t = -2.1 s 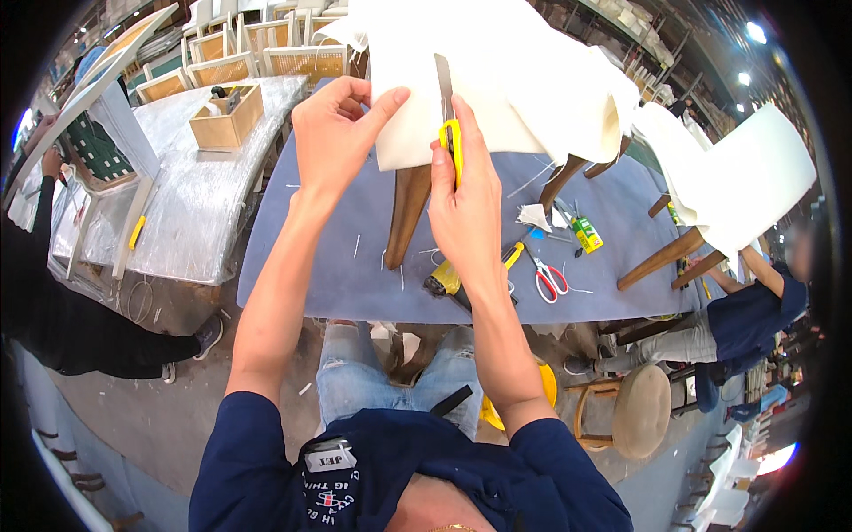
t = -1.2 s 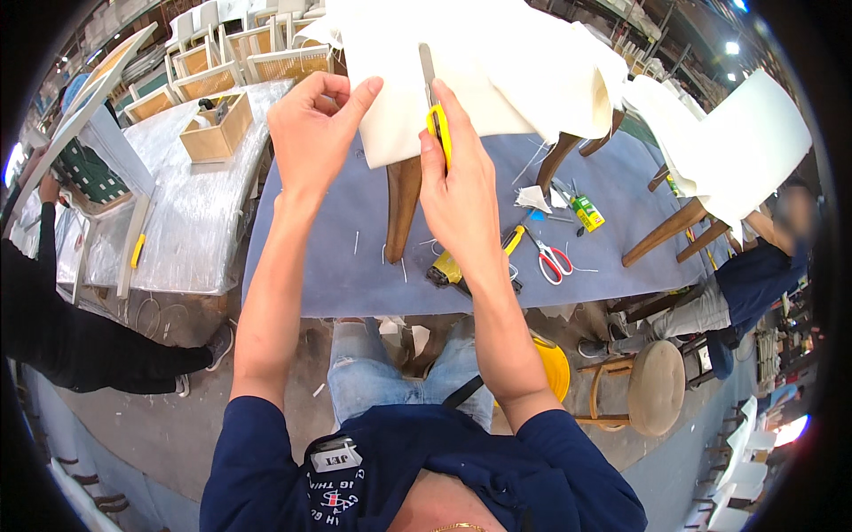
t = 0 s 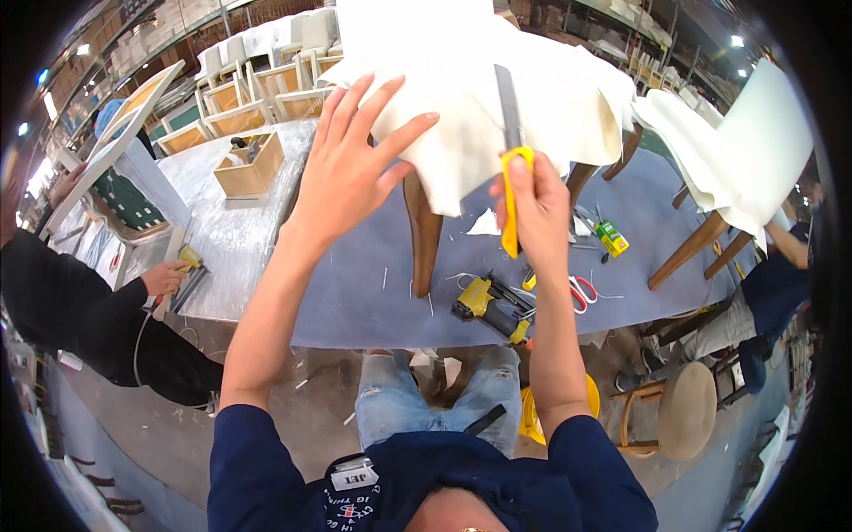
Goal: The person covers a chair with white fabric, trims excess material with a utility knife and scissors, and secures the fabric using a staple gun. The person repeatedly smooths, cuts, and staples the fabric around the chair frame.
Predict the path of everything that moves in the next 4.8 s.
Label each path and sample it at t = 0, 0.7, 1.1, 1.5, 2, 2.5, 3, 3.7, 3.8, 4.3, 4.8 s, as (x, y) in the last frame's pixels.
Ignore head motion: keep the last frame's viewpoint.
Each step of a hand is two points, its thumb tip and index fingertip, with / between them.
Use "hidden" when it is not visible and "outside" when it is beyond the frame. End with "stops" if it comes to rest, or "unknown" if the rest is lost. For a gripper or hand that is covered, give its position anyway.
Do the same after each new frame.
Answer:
wooden-legged chair with white fabric cover: (466, 106) (466, 106) (466, 106) (466, 106) (536, 88) (517, 97) (483, 126) (461, 99) (461, 98) (452, 115) (418, 92)
yellow utility knife: (514, 166) (444, 128) (450, 173) (552, 313) (616, 429) (577, 271) (576, 261) stops
white foam scrap: hidden (389, 161) (524, 202) (514, 315) (586, 396) hidden hidden hidden hidden hidden hidden
left hand: (393, 156)/(421, 116) (411, 159)/(400, 146) (504, 243)/(511, 214) (528, 313)/(523, 300) (513, 36)/outside (441, 69)/(404, 85) (494, 118)/(455, 134) (326, 61)/(348, 71) (308, 74)/(322, 79) (325, 106)/(333, 110) (268, 143)/(277, 137)
right hand: (516, 160)/(501, 164) (435, 123)/(432, 129) (444, 182)/(444, 183) (541, 329)/(540, 301) (615, 414)/(611, 418) (578, 267)/(587, 258) (507, 322)/(506, 301) (469, 250)/(495, 231) (475, 255)/(503, 233) (467, 265)/(502, 242) (506, 201)/(523, 190)

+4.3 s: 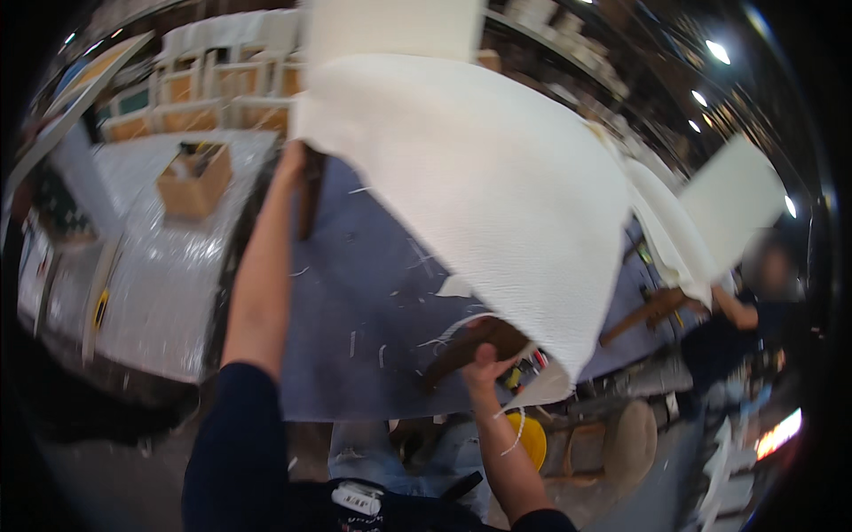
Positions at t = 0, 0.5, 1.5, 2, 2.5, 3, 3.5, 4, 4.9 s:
wooden-legged chair with white fabric cover: (453, 173) (419, 138) (478, 148) (498, 165) (495, 167) (447, 138) (467, 154) (500, 175) (528, 175)
left hand: (300, 127)/(305, 132) (228, 162)/(238, 155) (582, 141)/(571, 103) (595, 169)/(592, 117) (552, 115)/(532, 55) (601, 200)/(596, 158) (468, 80)/(430, 62) (620, 205)/(614, 155) (593, 212)/(588, 165)
right hand: (458, 345)/(492, 320) (507, 283)/(520, 269) (587, 250)/(560, 263) (559, 250)/(547, 240) (545, 267)/(540, 246) (534, 266)/(529, 246) (538, 274)/(540, 246) (538, 270)/(538, 244) (560, 281)/(564, 261)

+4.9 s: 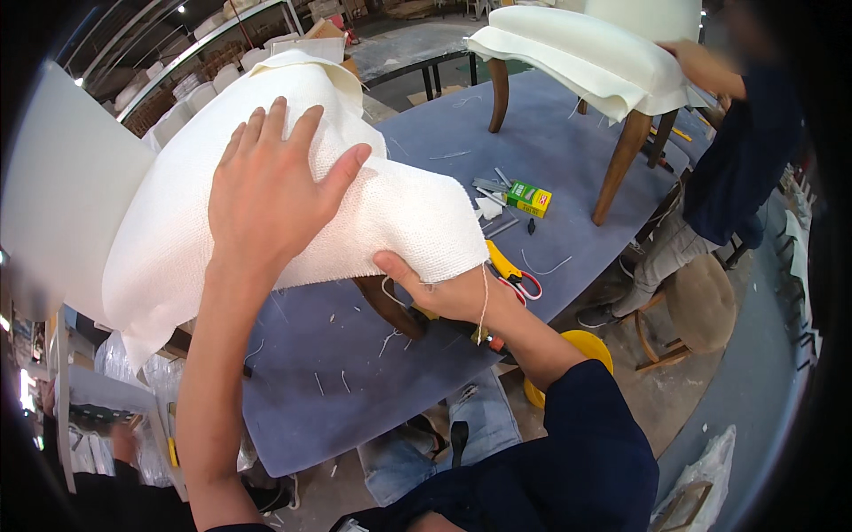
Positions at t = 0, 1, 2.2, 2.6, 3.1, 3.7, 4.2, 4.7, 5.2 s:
wooden-legged chair with white fabric cover: (253, 193) (216, 212) (213, 239) (214, 215) (222, 219) (194, 219) (192, 212) (273, 195) (241, 165)
yellow and black pneumatic staple gun: (444, 316) (444, 316) (414, 347) (371, 299) (382, 288) (491, 307) (484, 321) stops
left hand: (352, 153)/(309, 109) (354, 217)/(351, 203) (356, 211)/(361, 185) (353, 211)/(355, 192) (360, 213)/(360, 196) (268, 323)/(264, 305) (213, 244)/(156, 231) (169, 241)/(137, 219) (243, 263)/(205, 232)
right hand: (379, 260)/(382, 225) (399, 225)/(402, 229) (393, 372)/(408, 272) (352, 324)/(335, 276) (354, 311)/(357, 265) (485, 337)/(478, 293) (415, 205)/(395, 202) (348, 328)/(342, 293) (400, 132)/(417, 115)

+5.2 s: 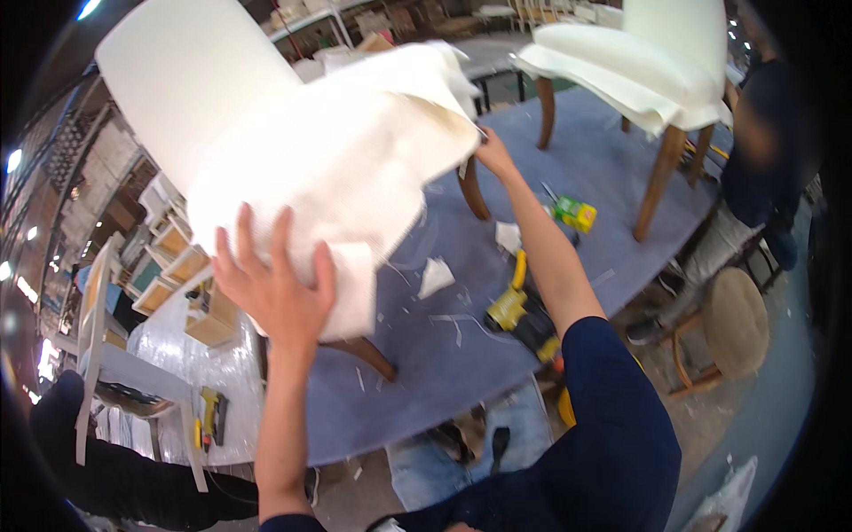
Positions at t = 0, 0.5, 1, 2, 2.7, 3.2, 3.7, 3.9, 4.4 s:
wooden-legged chair with white fabric cover: (313, 160) (312, 161) (310, 170) (279, 241) (267, 230) (282, 226) (235, 257) (246, 246) (285, 192)
left hand: (314, 245)/(282, 211) (229, 226)/(200, 215) (231, 192)/(203, 185) (297, 243)/(249, 190) (305, 358)/(320, 317) (378, 412)/(383, 387) (357, 265)/(337, 261) (343, 282)/(346, 278) (334, 294)/(333, 265)
right hand: (461, 142)/(477, 127) (452, 169)/(471, 153) (408, 252)/(427, 231) (311, 275)/(323, 319) (354, 231)/(373, 278) (353, 245)/(350, 285) (361, 244)/(360, 282) (355, 254)/(370, 296) (325, 92)/(338, 98)

